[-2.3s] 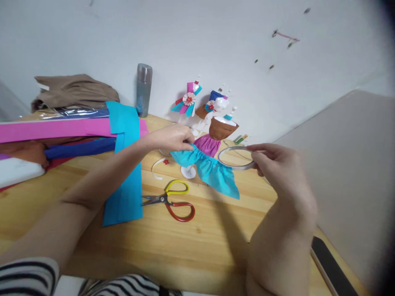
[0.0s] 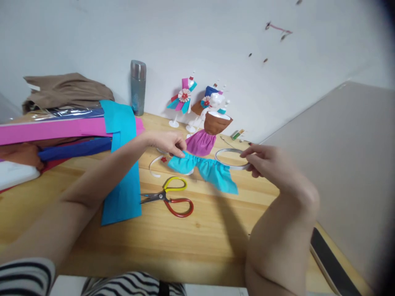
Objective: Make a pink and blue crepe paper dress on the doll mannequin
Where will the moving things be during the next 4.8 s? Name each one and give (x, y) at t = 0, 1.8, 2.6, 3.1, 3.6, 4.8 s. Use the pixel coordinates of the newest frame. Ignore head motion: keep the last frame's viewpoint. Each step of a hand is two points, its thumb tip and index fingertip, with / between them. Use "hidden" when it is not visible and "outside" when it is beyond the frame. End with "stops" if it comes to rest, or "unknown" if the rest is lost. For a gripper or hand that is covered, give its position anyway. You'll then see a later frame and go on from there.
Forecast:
gathered light blue crepe paper piece: (204, 169) (241, 191) (204, 181) (201, 181) (189, 177) (182, 169)
thin roll of white tape: (233, 159) (259, 147) (236, 140) (233, 143) (220, 149) hidden
left hand: (184, 160)/(176, 161) (223, 176)/(215, 176) (209, 158)/(206, 164) (211, 160)/(204, 165) (207, 153)/(190, 157) (180, 149)/(174, 150)
right hand: (249, 160)/(241, 158) (284, 154)/(273, 148) (256, 141)/(255, 145) (248, 139)/(249, 148) (237, 144)/(229, 134) (190, 171)/(186, 171)

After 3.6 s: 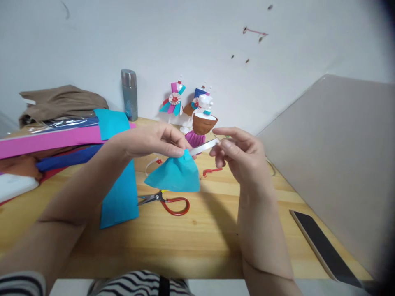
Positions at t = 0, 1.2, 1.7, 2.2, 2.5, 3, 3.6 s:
gathered light blue crepe paper piece: (177, 175) (172, 169) (169, 173) (164, 180) (163, 175) (158, 174) (153, 164)
thin roll of white tape: (204, 148) hidden hidden (187, 154) (187, 153) (185, 150) (184, 143)
left hand: (190, 152)/(178, 157) (168, 151)/(164, 152) (169, 159)/(167, 163) (172, 166)/(166, 167) (171, 164)/(167, 165) (168, 162)/(165, 162) (163, 148)/(160, 151)
right hand: (217, 142)/(212, 134) (179, 170)/(176, 171) (179, 170)/(185, 177) (198, 162)/(192, 163) (198, 156)/(191, 155) (196, 153)/(193, 152) (214, 148)/(205, 137)

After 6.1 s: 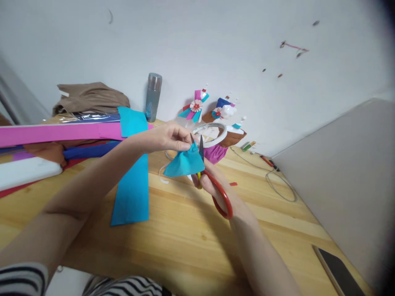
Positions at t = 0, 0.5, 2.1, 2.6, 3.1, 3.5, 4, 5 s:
gathered light blue crepe paper piece: (186, 163) (183, 164) (159, 156) (154, 162) (152, 166) (154, 170) (145, 158) (137, 167)
thin roll of white tape: (210, 135) (210, 135) (194, 140) (181, 157) (175, 165) (180, 168) (195, 166) (222, 191)
scissors with red and yellow handles: (206, 171) (206, 171) (206, 177) (190, 194) (180, 205) stops
left hand: (193, 151)/(185, 154) (192, 152)/(183, 153) (174, 140)/(171, 142) (167, 158)/(159, 156) (162, 159)/(159, 160) (162, 160)/(163, 165) (169, 156)/(156, 147) (156, 156)/(159, 157)
right hand: (202, 177)/(186, 172) (202, 173)/(191, 181) (215, 186)/(187, 179) unknown

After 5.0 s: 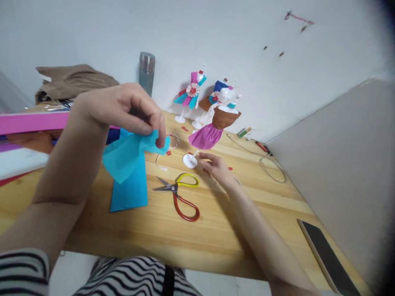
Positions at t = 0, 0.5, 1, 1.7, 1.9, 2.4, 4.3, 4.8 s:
gathered light blue crepe paper piece: (131, 152) (147, 124) (167, 113) (175, 79) (180, 81) (177, 86) (213, 151) (209, 157)
thin roll of white tape: (215, 171) (228, 182) stops
doll mannequin with brown top and pink skirt: (210, 133) (208, 122) (184, 153) (182, 149) (180, 157) (183, 164) (173, 176) (173, 176)
left hand: (150, 140)/(153, 142) (159, 110)/(154, 111) (175, 106)/(165, 109) (168, 79)/(175, 83) (170, 86)/(180, 88) (175, 84)/(179, 87) (202, 145)/(208, 141) (202, 149)/(209, 150)
right hand: (199, 161)/(197, 158) (191, 149)/(195, 157) (193, 178)/(202, 183) (198, 181)/(187, 184) (191, 177)/(182, 184) (192, 182)/(190, 193) (261, 125)/(223, 130) (223, 140)/(225, 128)

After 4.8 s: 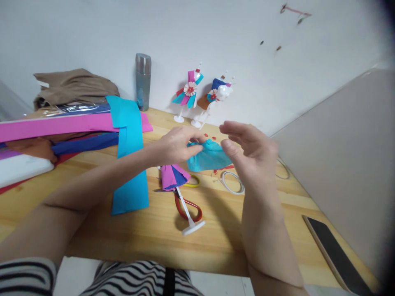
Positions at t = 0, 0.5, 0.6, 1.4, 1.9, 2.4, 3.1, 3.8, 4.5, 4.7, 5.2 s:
gathered light blue crepe paper piece: (209, 156) (201, 140) (200, 140) (202, 138) (205, 138) (203, 141) (206, 141) (206, 139) (205, 130) stops
left hand: (201, 148)/(208, 149) (197, 123)/(196, 130) (198, 119)/(195, 128) (199, 118)/(194, 128) (203, 128)/(199, 128) (200, 130)/(200, 125) (203, 136)/(202, 126) (203, 135)/(201, 124) (198, 125)/(195, 117) (199, 127)/(197, 118) (200, 129)/(199, 119)
right hand: (221, 138)/(223, 127) (212, 137)/(214, 148) (214, 136)/(215, 149) (234, 135)/(236, 125) (210, 137)/(211, 137) (216, 135)/(215, 137) (212, 137)/(212, 134) (226, 131)/(228, 144) (215, 136)/(211, 148) (209, 136)/(208, 147) (208, 139)/(207, 146)

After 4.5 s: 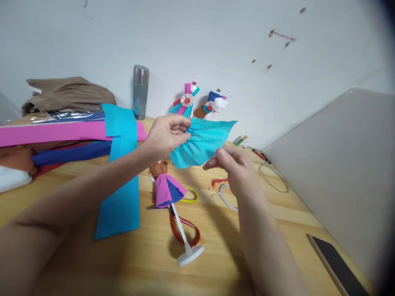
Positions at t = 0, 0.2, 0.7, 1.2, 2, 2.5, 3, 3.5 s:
gathered light blue crepe paper piece: (202, 142) (203, 143) (204, 144) (202, 141) (202, 138) (197, 137) (205, 168) (201, 172)
left hand: (195, 137)/(192, 128) (196, 139)/(195, 129) (198, 141)/(196, 131) (194, 138)/(193, 129) (192, 136)/(194, 127) (188, 130)/(188, 124) (201, 155)/(208, 160) unknown
right hand: (214, 149)/(209, 162) (208, 150)/(206, 160) (206, 152)/(205, 159) (206, 152)/(209, 162) (193, 159)/(196, 157) (208, 151)/(207, 151) (214, 154)/(215, 147) (210, 156)/(206, 158)

